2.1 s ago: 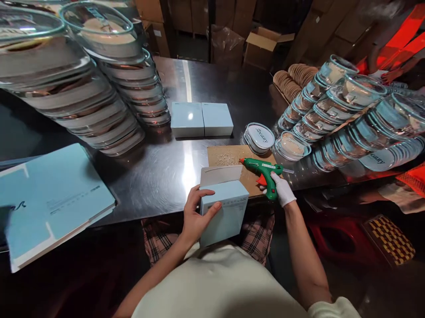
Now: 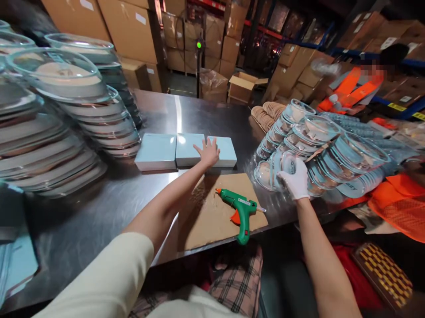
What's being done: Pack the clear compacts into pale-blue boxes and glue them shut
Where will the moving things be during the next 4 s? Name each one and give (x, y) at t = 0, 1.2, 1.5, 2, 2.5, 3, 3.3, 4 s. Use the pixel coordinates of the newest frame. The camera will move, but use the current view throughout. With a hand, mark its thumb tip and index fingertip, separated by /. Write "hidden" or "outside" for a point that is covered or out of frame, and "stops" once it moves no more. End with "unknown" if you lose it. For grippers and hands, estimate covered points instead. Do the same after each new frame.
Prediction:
pale-blue box: (224, 151) (215, 145) stops
stack of flat pale-blue box blanks: (13, 247) (13, 247) (13, 247) (13, 247) (13, 247) (13, 247) (13, 247) (25, 231)
right hand: (276, 172)/(292, 156) (132, 236)/(135, 232) unknown

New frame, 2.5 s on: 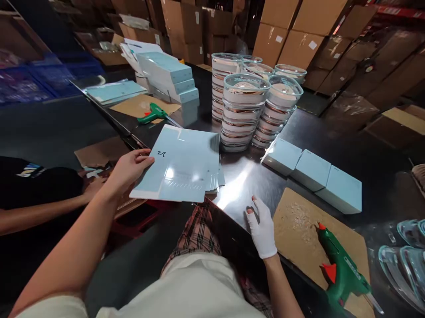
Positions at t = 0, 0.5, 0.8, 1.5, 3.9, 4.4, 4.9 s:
pale-blue box: (179, 164) (211, 191) (202, 232) (141, 220) hidden hidden (214, 288)
stack of flat pale-blue box blanks: (193, 162) (193, 162) (193, 162) (204, 162) hidden hidden (185, 167)
left hand: (160, 156)/(154, 151) (192, 189)/(195, 177) (199, 222)/(207, 221) (170, 165)/(174, 181) unknown
right hand: (248, 209)/(251, 195) (255, 211)/(258, 195) (246, 230)/(243, 225) (220, 159)/(219, 157) unknown

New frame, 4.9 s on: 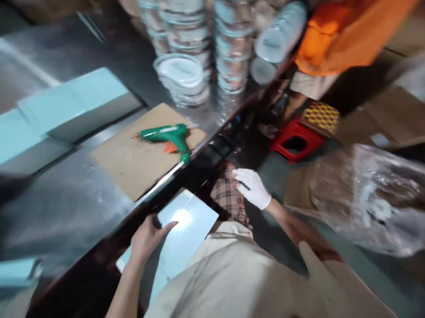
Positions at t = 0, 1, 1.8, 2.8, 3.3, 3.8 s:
pale-blue box: (174, 238) (148, 256) (129, 221) (116, 207) (120, 204) (116, 200)
green hot glue gun: (167, 138) (167, 138) (167, 138) (165, 95) (161, 140) (158, 180)
left hand: (175, 220)/(160, 221) (163, 265)/(145, 238) (118, 247)/(90, 231) (106, 209)/(102, 204) (118, 200)/(113, 196) (118, 200)/(111, 196)

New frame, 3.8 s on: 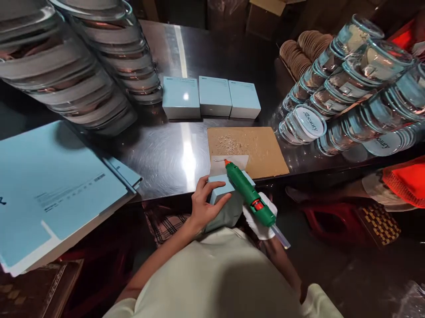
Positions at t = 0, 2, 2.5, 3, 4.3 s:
pale-blue box: (224, 190) (219, 182) (158, 174) (222, 150) (203, 164)
green hot glue gun: (251, 194) (281, 140) stops
left hand: (227, 192)/(223, 185) (204, 197)/(196, 165) (172, 186)/(162, 185) (208, 182)/(191, 137) (186, 185)/(186, 171)
right hand: (256, 214)/(253, 209) (256, 167)/(256, 164) unknown

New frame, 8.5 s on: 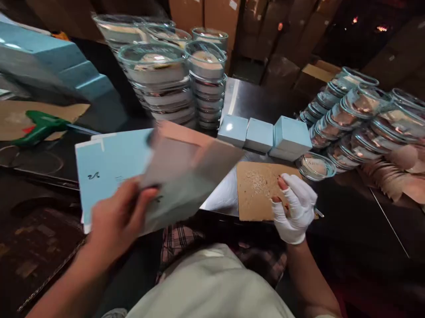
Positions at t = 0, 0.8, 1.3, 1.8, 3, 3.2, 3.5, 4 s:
pale-blue box: (186, 177) (209, 246) (245, 232) (247, 237) (246, 231) (245, 231) (243, 230) (241, 230)
green hot glue gun: hidden (298, 202) (298, 202) (298, 202) (274, 234) (268, 240) (299, 231) (296, 195)
left hand: (173, 200)/(173, 193) (221, 239)/(224, 220) (224, 250)/(219, 209) (232, 258)/(233, 238) (248, 228)/(245, 217) (246, 229)/(244, 218) (237, 225)/(234, 215) (230, 226)/(227, 215)
right hand: (273, 194)/(274, 180) (245, 246)/(228, 247) unknown

